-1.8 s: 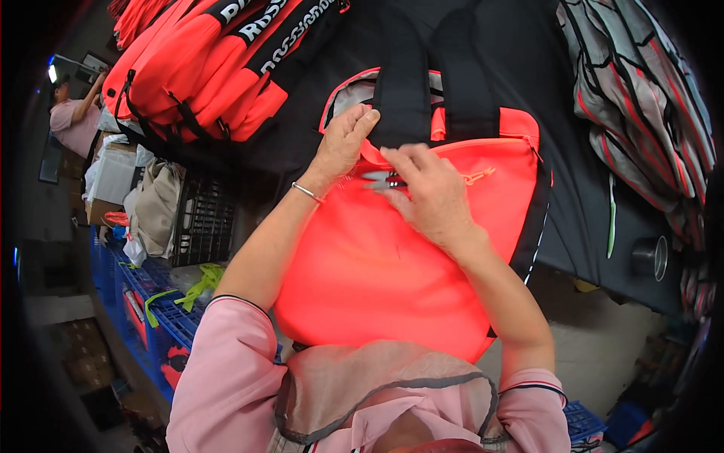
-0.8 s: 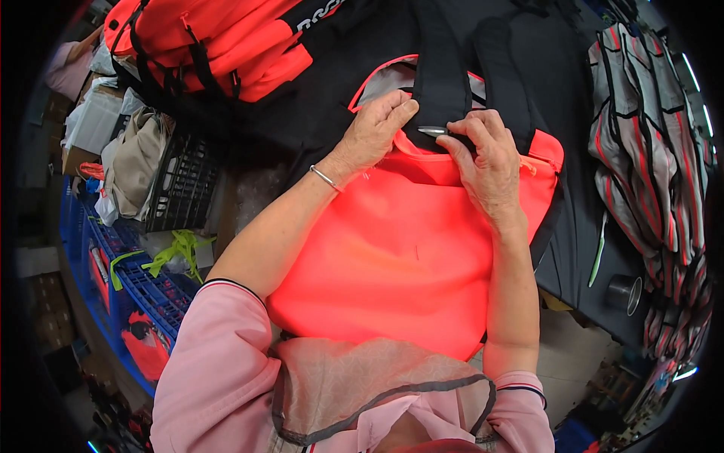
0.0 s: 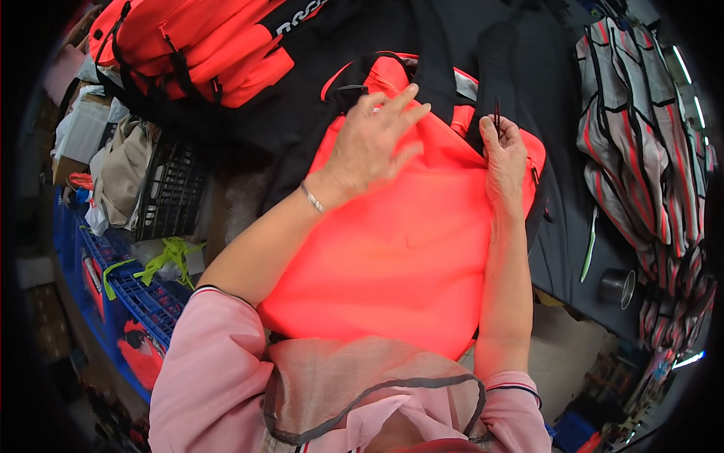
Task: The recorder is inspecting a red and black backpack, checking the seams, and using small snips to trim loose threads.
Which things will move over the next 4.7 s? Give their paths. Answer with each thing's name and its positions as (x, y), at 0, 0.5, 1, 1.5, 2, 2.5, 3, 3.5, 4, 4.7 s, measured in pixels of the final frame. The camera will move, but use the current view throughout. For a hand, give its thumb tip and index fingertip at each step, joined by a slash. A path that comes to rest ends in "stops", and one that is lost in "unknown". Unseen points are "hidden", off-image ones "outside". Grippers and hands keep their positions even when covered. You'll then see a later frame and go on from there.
red and black HERO backpack: (396, 224) (404, 217) (398, 213) (398, 209) (397, 207) (395, 208) (396, 208) (394, 209) (389, 208) (396, 221)
small black thread snips: (498, 121) (461, 84) (458, 85) (458, 81) (416, 71) (422, 64) (414, 69) (427, 68) (462, 116) (493, 113)
left hand: (411, 131)/(411, 98) (426, 181)/(434, 141) (382, 85)/(360, 61) (379, 63)/(393, 75) (370, 59)/(387, 66) (371, 61)/(387, 69) (370, 60)/(387, 68) (355, 59)/(376, 70) (307, 226)/(278, 182) (305, 170)/(323, 173)
right hand: (486, 116)/(485, 118) (440, 74)/(446, 80) (437, 79)/(447, 86) (440, 68)/(447, 78) (402, 74)/(425, 72) (408, 69)/(431, 67) (403, 75)/(425, 70) (421, 69)/(438, 69) (438, 111)/(466, 99) (475, 97)/(478, 110)

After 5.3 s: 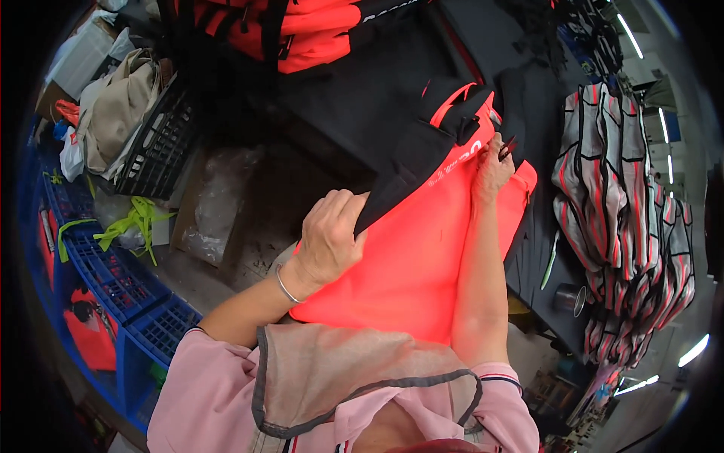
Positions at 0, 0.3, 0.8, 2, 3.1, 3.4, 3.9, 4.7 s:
red and black HERO backpack: (421, 238) (411, 233) (401, 222) (392, 220) (398, 224) (395, 228) (414, 211) (438, 208)
small black thread snips: (506, 149) (504, 151) (438, 162) (377, 174) (353, 156) (358, 170) (342, 208) (502, 283)
left hand: (361, 221)/(364, 195) (364, 200)/(345, 174) (347, 131)/(350, 111) (313, 206)/(322, 193) (326, 259)/(316, 229) (318, 251)/(303, 234) (295, 223)/(293, 212) (499, 181)/(516, 155)
right hand: (498, 134)/(489, 142) (497, 133)/(487, 145) (416, 143)/(421, 138) (356, 164)/(352, 151) (333, 157)/(356, 173) (333, 169)/(359, 183) (346, 194)/(366, 201) (497, 265)/(495, 278)

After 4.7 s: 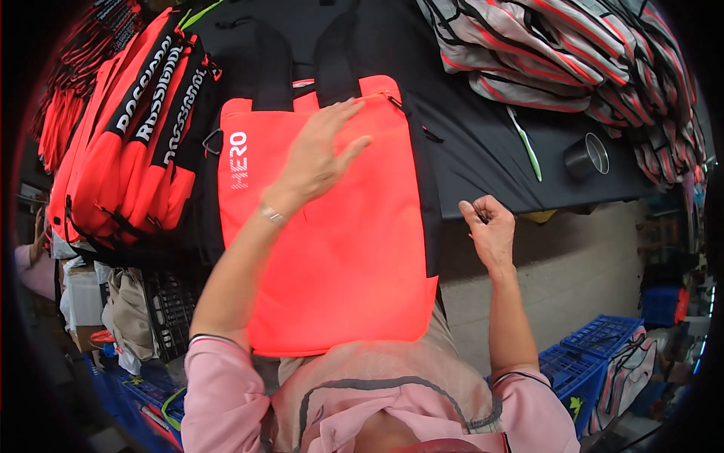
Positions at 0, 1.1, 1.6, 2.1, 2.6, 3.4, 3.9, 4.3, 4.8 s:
red and black HERO backpack: (328, 221) (334, 224) (329, 214) (323, 223) (338, 224) (321, 233) (321, 231) (321, 232) (329, 246)
small black thread snips: (482, 215) (493, 163) (355, 46) (361, 124) (391, 126) (404, 226) (396, 232) (396, 235) (437, 262)
left hand: (364, 143)/(357, 104) (366, 164)/(358, 132) (361, 153)/(344, 118) (247, 31)/(247, 45) (354, 194)/(350, 169) (357, 241)/(358, 223) (359, 247)/(362, 230) (361, 253)/(367, 234) (334, 325)/(356, 314)
right hand: (461, 203)/(471, 217) (476, 155)/(484, 172) (347, 57)/(362, 70) (339, 125)/(342, 121) (361, 123)/(369, 131) (396, 237)/(405, 221) (393, 240)/(400, 228) (394, 242)/(400, 231) (412, 270)/(413, 253)

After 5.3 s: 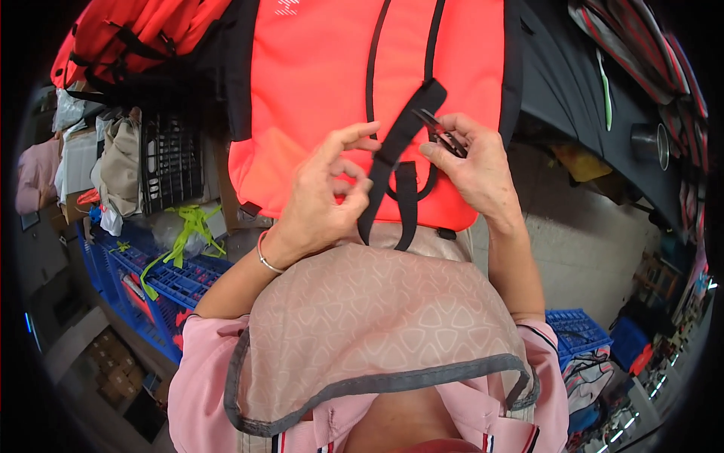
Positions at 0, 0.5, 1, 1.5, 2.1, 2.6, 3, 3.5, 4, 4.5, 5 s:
red and black HERO backpack: (373, 91) (364, 70) (370, 64) (373, 75) stops
small black thread snips: (441, 135) (480, 85) (465, 116) (447, 154) (440, 150) (447, 147) (453, 147) (449, 149) (446, 145) (459, 118) (446, 132)
left hand: (366, 186)/(372, 128) (402, 156)/(381, 86) (357, 132)/(353, 144) (366, 131)/(366, 139) (368, 131)/(369, 137) (376, 144)/(384, 140) (378, 141)/(384, 138) (380, 142)/(387, 135) (384, 148)/(395, 128) (398, 154)/(405, 126) (401, 151)/(408, 131)
right hand: (423, 150)/(432, 137) (429, 79)/(436, 71) (434, 114)/(442, 100) (444, 167)/(459, 145) (438, 164)/(451, 142) (435, 161)/(443, 142) (446, 158)/(460, 142) (443, 160)/(456, 146) (435, 162)/(446, 148) (452, 121)/(452, 110) (443, 147)/(457, 125)

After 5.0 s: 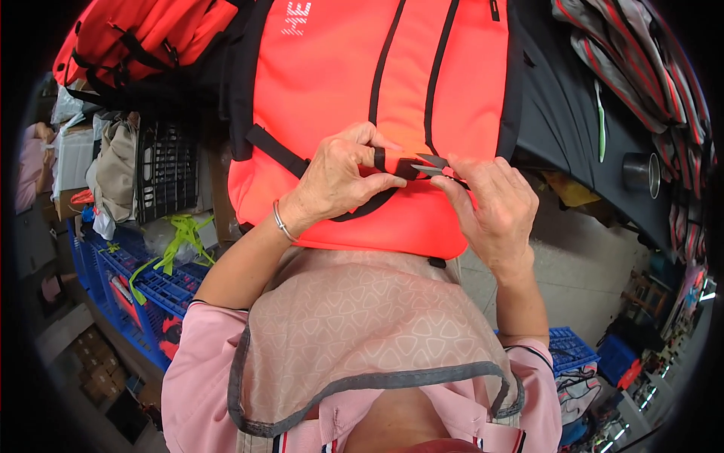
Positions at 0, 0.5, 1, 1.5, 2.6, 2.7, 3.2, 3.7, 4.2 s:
red and black HERO backpack: (376, 104) (376, 104) (380, 97) (385, 95) stops
small black thread snips: (443, 169) (457, 164) (436, 183) (437, 184) (445, 185) (439, 185) (531, 189) (447, 202) (457, 98)
left hand: (398, 183)/(405, 163) (396, 184)/(404, 161) (415, 165)/(413, 147) (416, 170)/(415, 152) (412, 173)/(424, 154) (410, 176)/(427, 155) (413, 159)/(413, 146) (412, 133)/(413, 145) (412, 171)/(408, 185)
right hand: (440, 183)/(455, 164) (449, 167)/(455, 156) (446, 163)/(446, 142) (452, 167)/(452, 151) (451, 162)/(457, 154) (449, 159)/(455, 153) (515, 168)/(521, 166) (449, 182)/(450, 152) (430, 113)/(436, 124)

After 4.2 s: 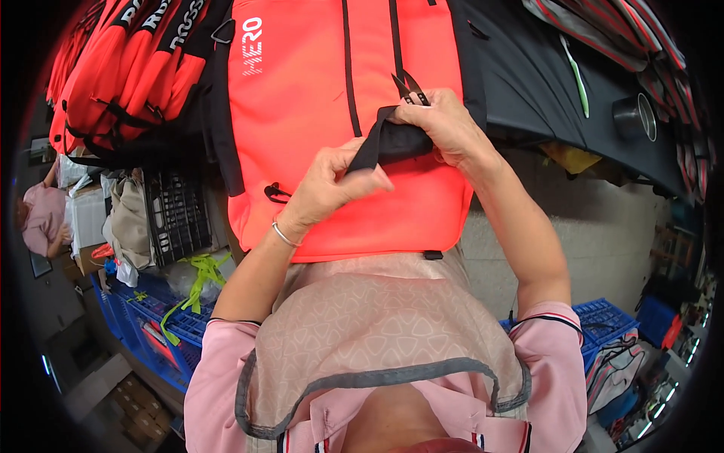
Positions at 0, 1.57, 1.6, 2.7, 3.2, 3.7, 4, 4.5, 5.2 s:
small black thread snips: (412, 93) (376, 10) (377, 10) outside outside outside outside outside outside
left hand: (380, 174)/(384, 188) (294, 38)/(289, 16) (296, 39)/(291, 22) (292, 16)/(294, 26) (296, 14)/(295, 25) (297, 12)/(295, 23) (296, 11)/(298, 20) (296, 12)/(302, 20) (287, 24)/(301, 16)
right hand: (390, 115)/(399, 124) (376, 12)/(372, 5) (376, 12)/(372, 5) outside (315, 7)/outside (317, 4)/outside (319, 3)/outside (317, 2)/outside outside

